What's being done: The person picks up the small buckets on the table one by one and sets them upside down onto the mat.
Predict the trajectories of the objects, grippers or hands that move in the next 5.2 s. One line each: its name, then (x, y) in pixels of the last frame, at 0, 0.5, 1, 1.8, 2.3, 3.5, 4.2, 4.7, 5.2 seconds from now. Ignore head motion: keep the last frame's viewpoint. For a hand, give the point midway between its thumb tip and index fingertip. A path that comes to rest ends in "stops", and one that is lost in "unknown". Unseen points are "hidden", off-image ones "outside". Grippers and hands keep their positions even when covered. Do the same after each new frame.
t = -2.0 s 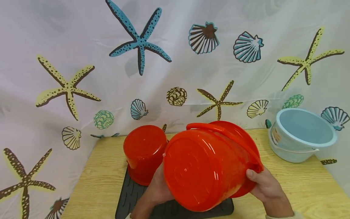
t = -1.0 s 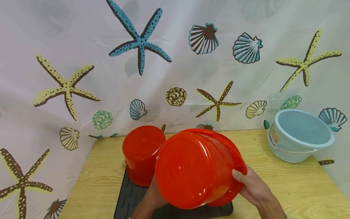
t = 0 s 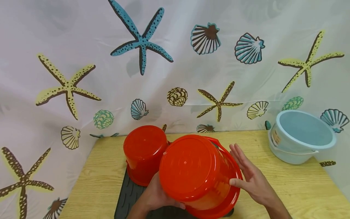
red plastic bucket: (200, 176) (202, 175) (203, 168) (203, 159) (203, 155) stops
left hand: (175, 171) (174, 170) (176, 162) (181, 153) (180, 151) (184, 148) stops
right hand: (217, 154) (214, 163) (211, 159) (205, 155) (204, 151) (202, 148) stops

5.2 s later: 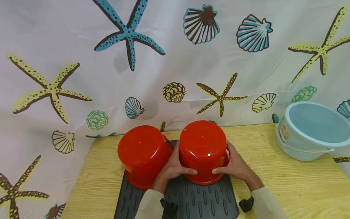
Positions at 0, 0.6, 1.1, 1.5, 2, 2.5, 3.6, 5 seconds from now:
left hand: (182, 146) (182, 146) (182, 145) (176, 148) (161, 145) (138, 143) (138, 146) unknown
right hand: (202, 148) (201, 148) (202, 148) (208, 147) (219, 141) (235, 136) (277, 134) (290, 138)

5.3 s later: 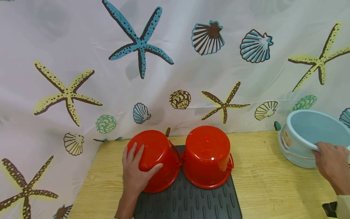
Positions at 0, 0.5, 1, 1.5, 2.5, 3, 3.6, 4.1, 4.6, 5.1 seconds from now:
light blue plastic bucket: (314, 138) (315, 139) (312, 137) (300, 133) (285, 128) (274, 126) (255, 129) (231, 149) (214, 170) (207, 179)
right hand: (293, 144) (292, 142) (295, 142) (293, 138) (290, 132) (283, 129) (272, 132) (253, 142) unknown

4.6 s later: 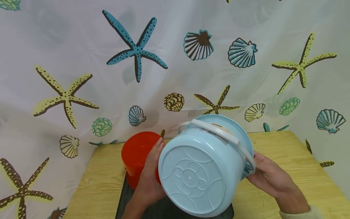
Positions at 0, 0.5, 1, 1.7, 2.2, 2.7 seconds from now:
light blue plastic bucket: (206, 165) (199, 173) (197, 174) (198, 170) (200, 169) (194, 175)
left hand: (164, 157) (165, 159) (167, 164) (170, 169) (168, 164) (163, 170)

